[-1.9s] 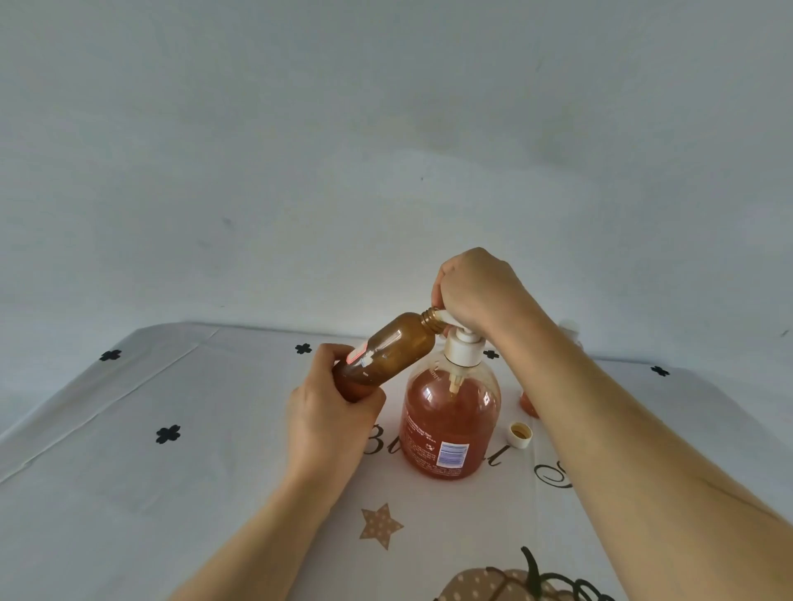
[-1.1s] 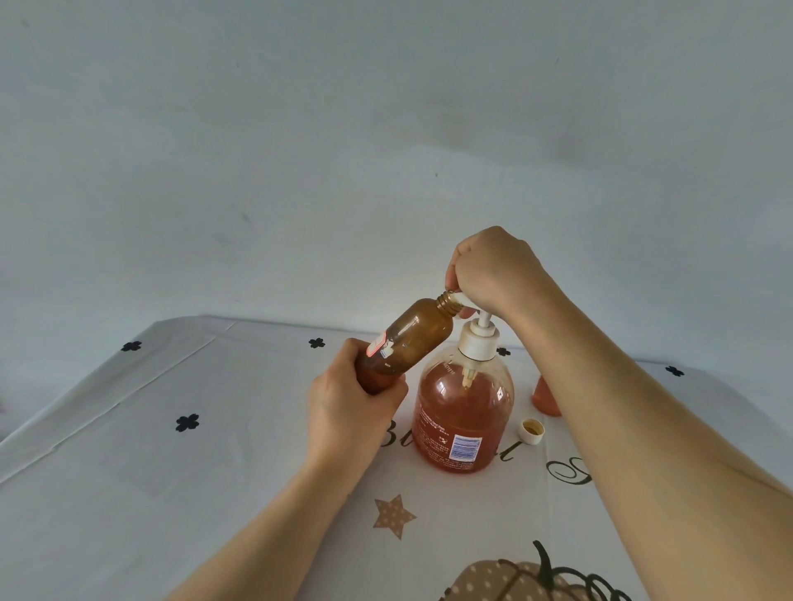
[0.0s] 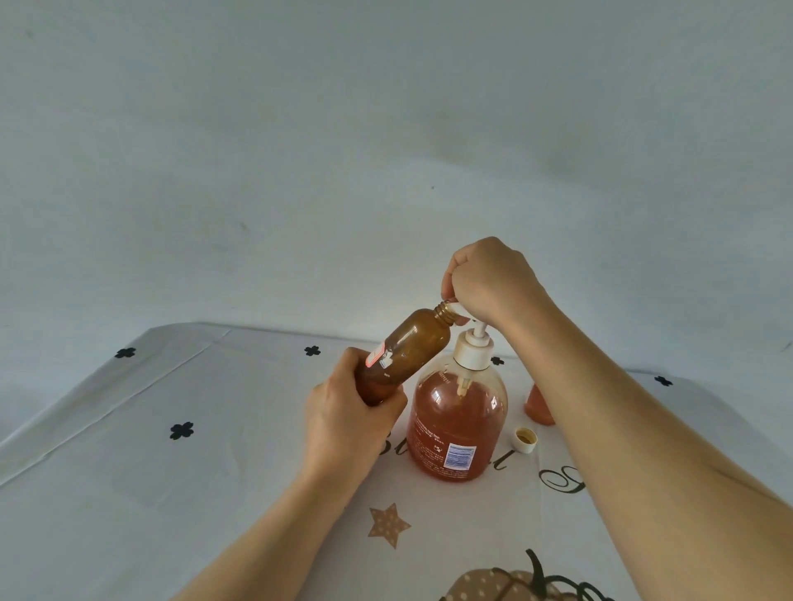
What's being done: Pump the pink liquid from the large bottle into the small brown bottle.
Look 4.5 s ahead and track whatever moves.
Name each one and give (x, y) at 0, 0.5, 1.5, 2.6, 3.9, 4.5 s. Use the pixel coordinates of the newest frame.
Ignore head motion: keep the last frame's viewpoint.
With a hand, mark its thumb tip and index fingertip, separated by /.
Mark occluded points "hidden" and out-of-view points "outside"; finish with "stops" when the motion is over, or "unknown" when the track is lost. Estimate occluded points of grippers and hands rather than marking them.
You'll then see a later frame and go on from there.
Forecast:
left hand: (395, 384)/(383, 376) (392, 384)/(381, 377) (391, 380)/(379, 368) (385, 382)/(377, 356) (386, 383)/(377, 362) (385, 382)/(378, 363)

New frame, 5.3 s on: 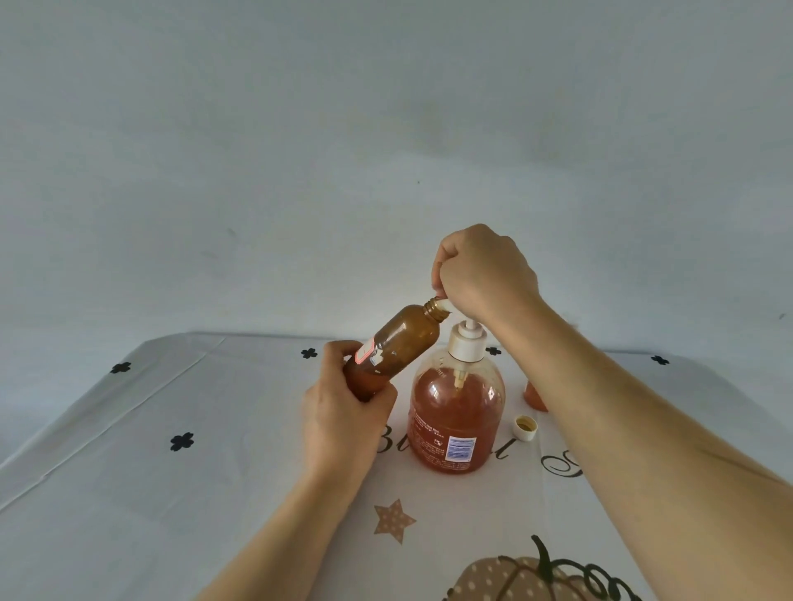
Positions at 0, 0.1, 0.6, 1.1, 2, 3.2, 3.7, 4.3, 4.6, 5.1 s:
right hand: (464, 269)/(435, 277) (466, 261)/(435, 266) (455, 284)/(429, 288) (453, 296)/(430, 303) (460, 271)/(431, 281) (454, 285)/(429, 287) (451, 282)/(429, 289) (462, 275)/(436, 284) (451, 278)/(430, 286) (448, 281)/(428, 290)

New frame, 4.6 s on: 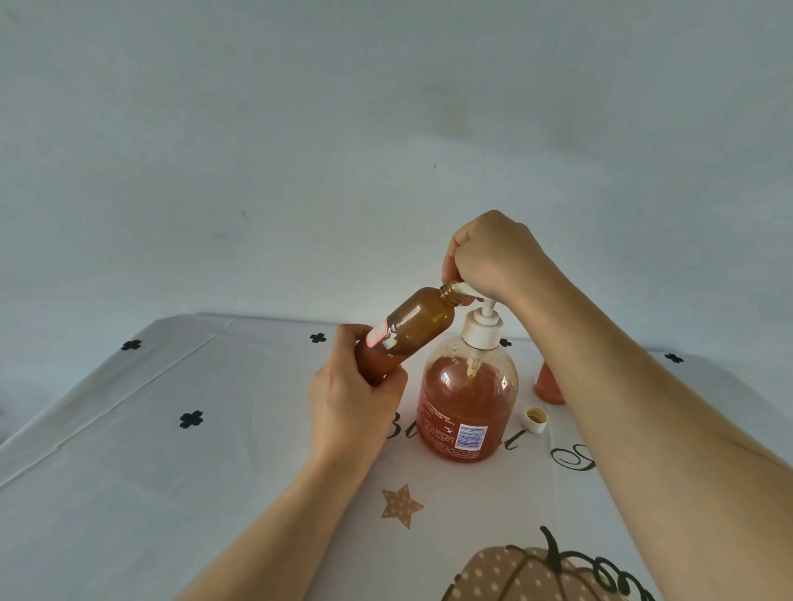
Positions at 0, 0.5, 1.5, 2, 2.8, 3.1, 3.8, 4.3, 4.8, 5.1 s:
left hand: (395, 365)/(381, 338) (394, 366)/(381, 343) (393, 366)/(380, 341) (393, 365)/(382, 343) (393, 371)/(384, 349) (395, 369)/(386, 347) (387, 376)/(381, 357) (397, 371)/(386, 345) stops
right hand: (466, 265)/(443, 273) (462, 268)/(442, 277) (472, 264)/(445, 270) (461, 271)/(439, 280) (466, 266)/(444, 271) (467, 266)/(444, 275) (465, 288)/(441, 295) (467, 267)/(444, 271) (476, 266)/(439, 276) (473, 269)/(435, 278)

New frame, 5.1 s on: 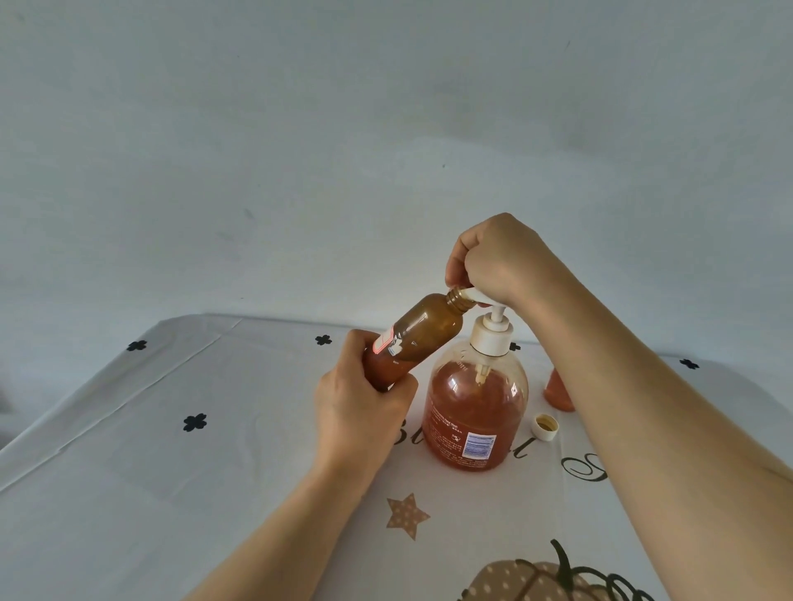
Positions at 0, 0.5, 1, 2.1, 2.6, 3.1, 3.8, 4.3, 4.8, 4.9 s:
right hand: (482, 272)/(443, 280) (476, 289)/(454, 293) (479, 270)/(456, 272) (479, 269)/(447, 276) (478, 269)/(442, 278) (477, 285)/(446, 297) (485, 246)/(443, 238) (482, 257)/(438, 267) (480, 278)/(436, 298) (482, 275)/(438, 293)

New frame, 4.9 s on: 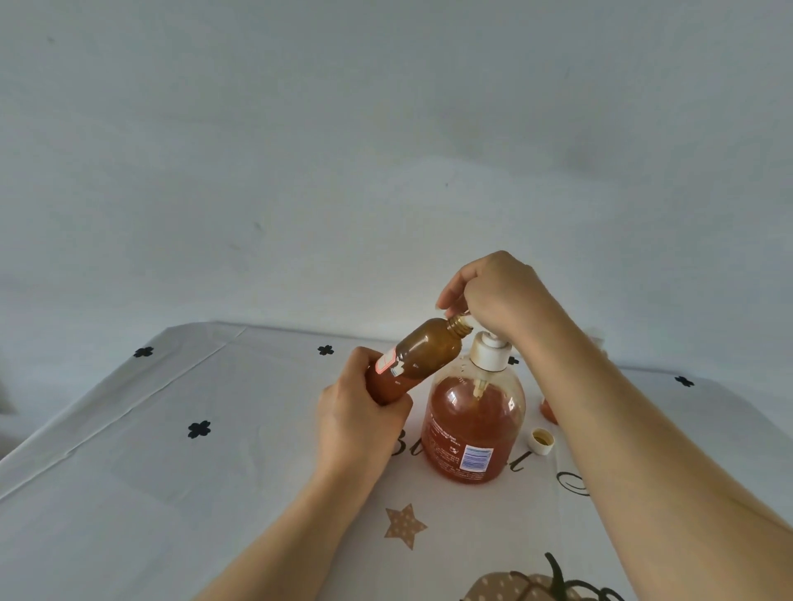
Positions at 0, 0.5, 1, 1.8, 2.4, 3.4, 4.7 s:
right hand: (482, 292)/(440, 307) (484, 275)/(444, 290) (480, 284)/(440, 292) (481, 278)/(456, 284) (469, 288)/(444, 289) (476, 280)/(450, 282) (475, 281)/(450, 285)

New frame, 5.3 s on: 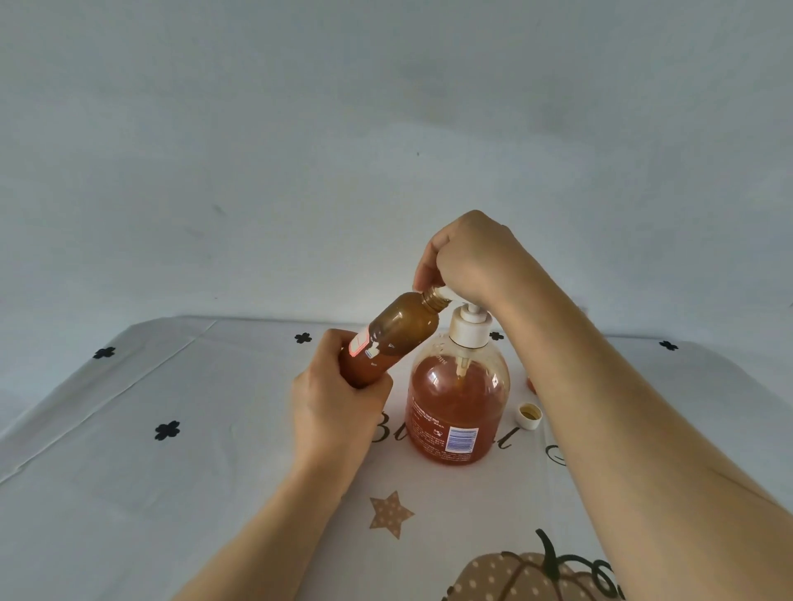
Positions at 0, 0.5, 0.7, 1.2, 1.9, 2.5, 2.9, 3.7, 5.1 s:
left hand: (377, 372)/(372, 352) (409, 354)/(376, 364) (409, 351)/(377, 365) (403, 362)/(377, 370) (397, 366)/(381, 361) (397, 364)/(379, 358) (390, 369)/(374, 362) (393, 364)/(380, 349) (389, 368)/(378, 357)
right hand: (443, 278)/(422, 278) (459, 256)/(430, 257) (455, 257)/(428, 259) (459, 261)/(419, 269) (461, 258)/(427, 258) (452, 262)/(420, 268) (447, 279)/(421, 277) (455, 255)/(428, 251) (464, 251)/(420, 268)

